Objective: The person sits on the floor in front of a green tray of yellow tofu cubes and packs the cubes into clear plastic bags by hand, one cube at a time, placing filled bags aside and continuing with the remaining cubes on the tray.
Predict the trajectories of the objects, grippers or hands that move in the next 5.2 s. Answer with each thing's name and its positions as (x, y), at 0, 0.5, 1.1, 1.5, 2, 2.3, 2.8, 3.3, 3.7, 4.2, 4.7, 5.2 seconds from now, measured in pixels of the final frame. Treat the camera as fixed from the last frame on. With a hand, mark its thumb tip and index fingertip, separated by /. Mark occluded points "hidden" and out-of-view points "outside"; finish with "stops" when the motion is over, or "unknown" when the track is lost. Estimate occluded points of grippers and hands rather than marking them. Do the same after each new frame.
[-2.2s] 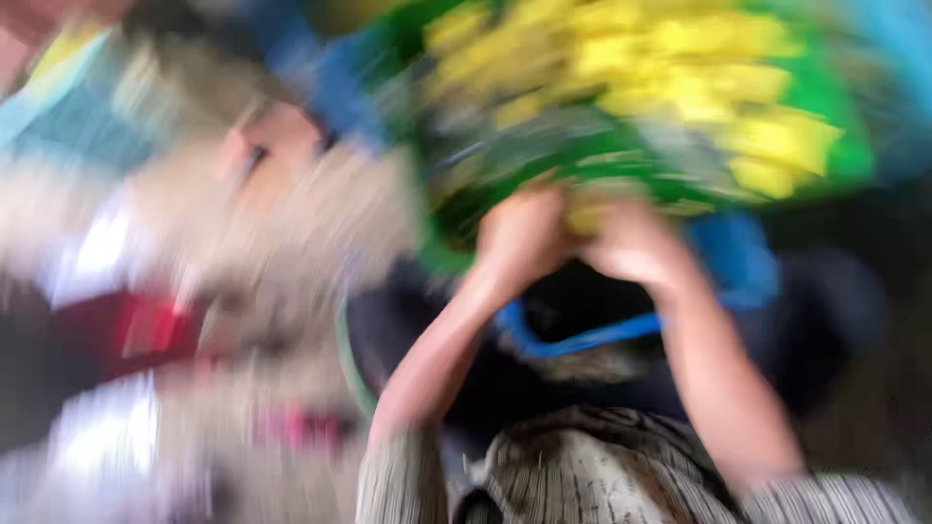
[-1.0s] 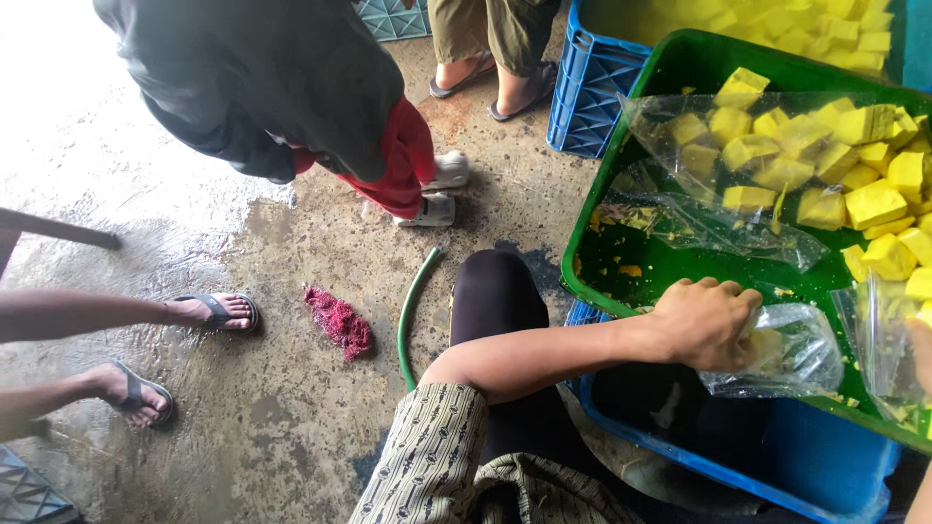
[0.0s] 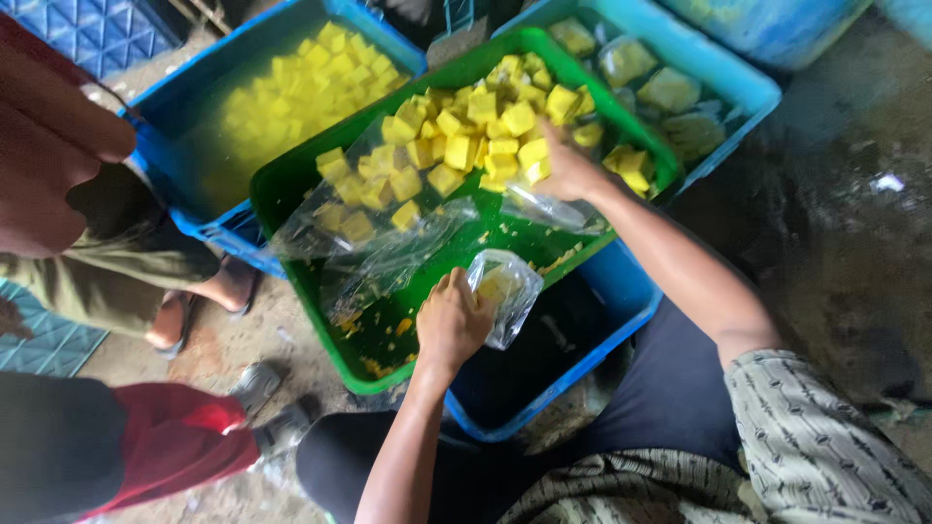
clear plastic bag: (502, 295) (500, 301) (491, 300) (479, 294) (505, 295) (505, 290) (514, 272) (508, 281) (513, 267) (507, 251) (508, 300) (484, 310)
handful of yellow tofu cubes: (534, 160) (533, 173) (535, 165) (486, 294) (504, 289) hidden hidden hidden hidden hidden hidden hidden
handful of yellow tofu cubes: hidden hidden hidden hidden hidden hidden (588, 133) (589, 138) (582, 139) (563, 170) (573, 266) (505, 304)
left hand: (484, 296)/(466, 287) (485, 304)/(461, 304) (480, 303)/(456, 282) (465, 281)/(465, 274) (506, 297)/(497, 281) (511, 295)/(500, 273) (515, 277)/(500, 265) (510, 288)/(498, 278) (505, 279)/(494, 274) (498, 271)/(484, 269) (467, 304)/(468, 281) (471, 308)/(461, 283)
right hand: (534, 190)/(538, 121) (532, 187)/(527, 153) (538, 186)/(526, 161) (486, 316)/(481, 269) (517, 271)/(516, 262) (574, 221)/(557, 195) (606, 186)/(594, 157) (592, 152)/(582, 120) (584, 149)/(567, 118) (550, 189)/(545, 167) (598, 261)/(565, 237) (493, 318)/(495, 293)

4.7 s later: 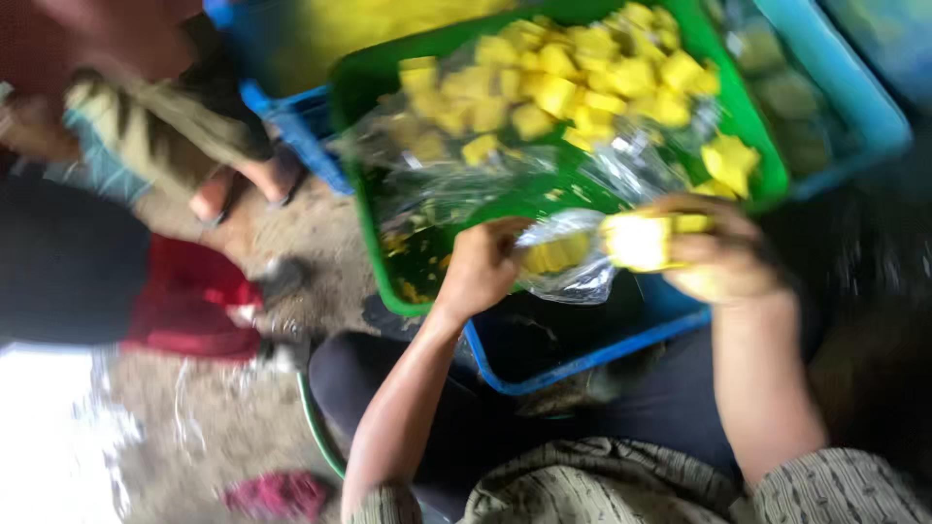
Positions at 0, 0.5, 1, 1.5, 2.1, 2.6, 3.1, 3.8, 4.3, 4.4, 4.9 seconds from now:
clear plastic bag: (565, 256) (538, 259) (573, 260) (559, 261) (825, 78) hidden hidden hidden hidden hidden hidden
clear plastic bag: (415, 124) (415, 124) (415, 124) (415, 124) (415, 124) (519, 163) (573, 155) (523, 187) (524, 201) (528, 220) (515, 182)
handful of yellow tofu cubes: (647, 240) (557, 260) (576, 266) hidden hidden hidden hidden hidden hidden hidden hidden
left hand: (520, 248)/(528, 225) (526, 253)/(523, 224) (554, 274)/(541, 241) (545, 266)/(543, 242) (430, 124)/(397, 85) (517, 155)/(514, 142) (477, 175)/(415, 120) (565, 218)/(554, 200) (566, 249)/(544, 207) (556, 245)/(537, 223) (488, 184)/(473, 161)
right hand: (683, 240)/(652, 206) (544, 270)/(552, 245) (574, 288)/(580, 246) (586, 236)/(583, 230) (855, 59)/(863, 50) (611, 129)/(623, 80) (611, 115)/(611, 134) (558, 213)/(560, 200) (567, 219)/(577, 224) (567, 231)/(578, 230) (586, 212)/(605, 220)

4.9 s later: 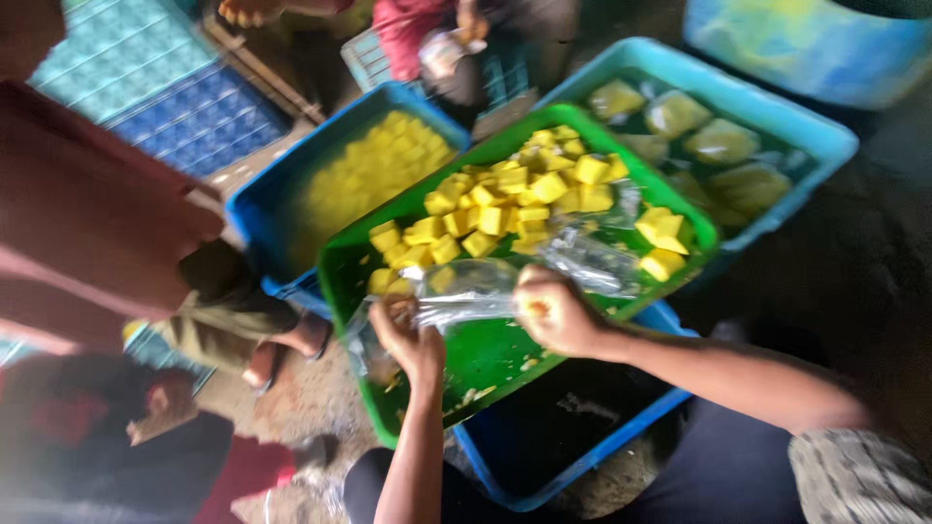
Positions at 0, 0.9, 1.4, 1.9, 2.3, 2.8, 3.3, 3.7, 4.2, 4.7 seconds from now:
clear plastic bag: (466, 293) (462, 286) (467, 269) (470, 294) (474, 306) (488, 321) (478, 313) (483, 291) (485, 307) (495, 328)
left hand: (432, 304)/(412, 289) (405, 316)/(381, 289) (498, 332)/(461, 292) (440, 308)/(427, 295) (462, 321)/(448, 297) (467, 314)/(447, 270) (459, 314)/(442, 284) (465, 321)/(454, 300) (470, 332)/(461, 313) (488, 341)/(459, 323)
right hand: (518, 306)/(536, 309) (531, 244)/(539, 227) (501, 299)/(501, 252) (512, 321)/(499, 311) (510, 323)/(476, 302) (507, 328)/(481, 296) (527, 327)/(484, 280) (530, 291)/(507, 249) (514, 323)/(499, 296) (577, 177)/(585, 152)

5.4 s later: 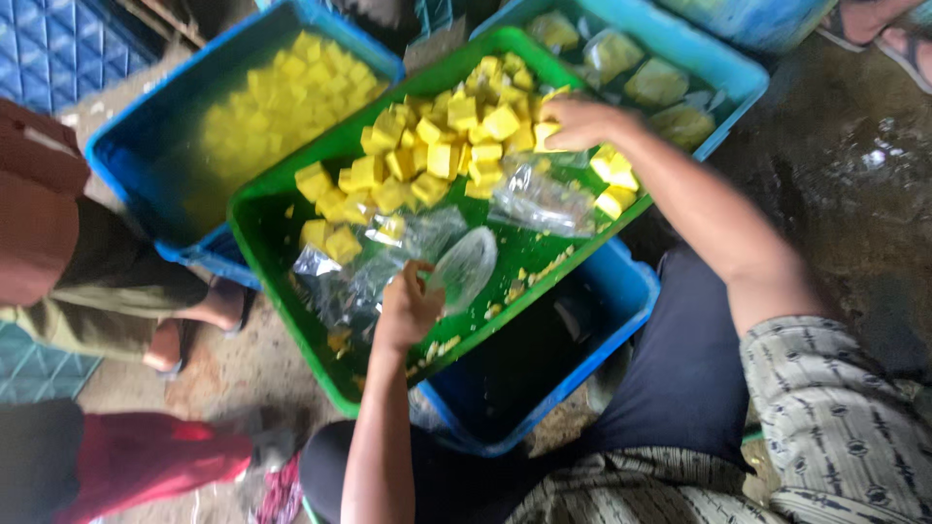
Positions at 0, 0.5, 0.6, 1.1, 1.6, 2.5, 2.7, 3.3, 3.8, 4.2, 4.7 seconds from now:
clear plastic bag: (463, 271) (478, 278) (477, 276) (479, 280) (485, 289) (467, 296) (484, 309) (474, 297) (460, 319) (468, 300) (487, 303)
handful of yellow tofu cubes: (550, 128) (554, 139) (518, 192) (472, 289) hidden hidden hidden hidden hidden hidden hidden
handful of yellow tofu cubes: (607, 163) (607, 163) (607, 163) (607, 163) (608, 170) (471, 293) (474, 309) hidden hidden hidden hidden
handful of yellow tofu cubes: (623, 165) (623, 165) (623, 165) (623, 165) (623, 165) (623, 165) (623, 165) (605, 170) (473, 292) (474, 296) hidden
left hand: (440, 289)/(431, 271) (458, 292)/(440, 281) (458, 290)/(441, 282) (455, 284)/(452, 280) (470, 310)/(458, 288) (457, 285)/(456, 278) (480, 306)/(467, 291) (484, 313)/(462, 289) (452, 285)/(442, 267) (459, 278)/(453, 258) (486, 304)/(477, 290)
right hand: (544, 147)/(540, 121) (551, 152)/(536, 124) (529, 187)/(508, 174) (483, 304)/(464, 287) (607, 190)/(619, 153) (481, 295)/(485, 280) (521, 275)/(502, 270) (605, 185)/(589, 164) (475, 298)/(459, 271) (473, 289)/(479, 254) (575, 206)/(582, 189)

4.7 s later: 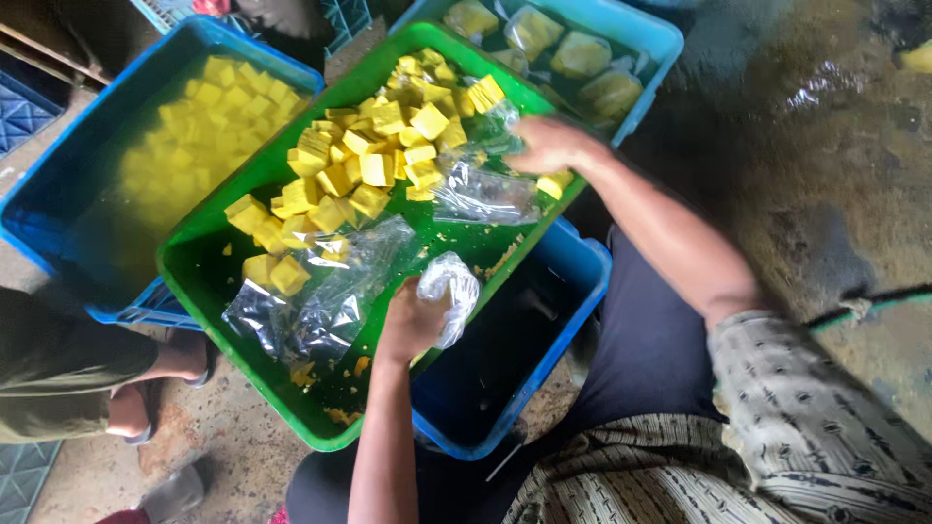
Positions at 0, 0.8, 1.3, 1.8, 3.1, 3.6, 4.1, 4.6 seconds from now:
clear plastic bag: (447, 295) (447, 291) (450, 292) (440, 293) (440, 294) (440, 293) (437, 300) (423, 310)
handful of yellow tofu cubes: (485, 93) (484, 106) (492, 173) (427, 131) (449, 133) (506, 180) (500, 195) (511, 168)
left hand: (446, 296)/(435, 285) (448, 294)/(432, 290) (446, 298)/(431, 286) (433, 305)/(425, 289) (435, 302)/(427, 286) (436, 300)/(426, 291) (433, 307)/(427, 283) (412, 327)/(405, 304)
right hand: (512, 185)/(516, 167) (503, 113)/(479, 90) (488, 192)/(488, 163) (409, 142)/(411, 112) (454, 161)/(434, 112) (498, 196)/(487, 155) (520, 231)/(477, 178) (499, 182)/(484, 165)

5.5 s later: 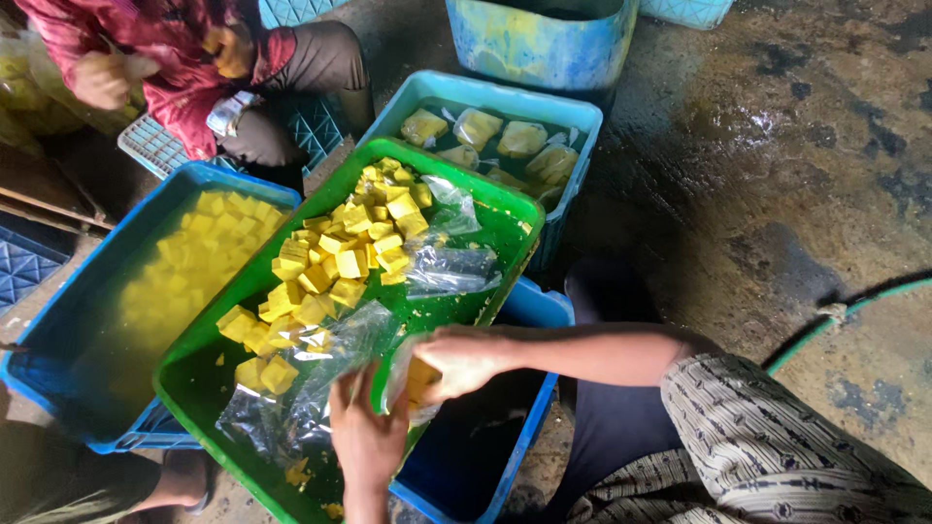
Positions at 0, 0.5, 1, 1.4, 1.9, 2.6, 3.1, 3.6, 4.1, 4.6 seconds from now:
clear plastic bag: (411, 378) (428, 360) (432, 364) (433, 368) (434, 369) (439, 345) (430, 350) (433, 335) (441, 326) (455, 342)
handful of yellow tofu cubes: (422, 378) (424, 358) hidden hidden hidden hidden hidden hidden hidden hidden
handful of yellow tofu cubes: hidden hidden (404, 209) (406, 207) (440, 218) (447, 206) (429, 338) (436, 327) hidden hidden
left hand: (403, 377)/(380, 360) (424, 376)/(405, 346) (431, 368)/(420, 351) (432, 367)/(423, 353) (433, 370)/(425, 354) (433, 347)/(412, 338) (417, 350)/(411, 350) (429, 334)/(418, 321) (433, 331)/(413, 316) (451, 352)/(427, 327)
right hand: (431, 403)/(426, 376) (416, 224)/(405, 219) (401, 218)/(400, 191) (408, 214)/(404, 192) (440, 221)/(433, 212) (445, 209)/(436, 192) (429, 344)/(415, 325) (448, 310)/(428, 304) (433, 293)/(431, 296) (414, 243)/(402, 225)

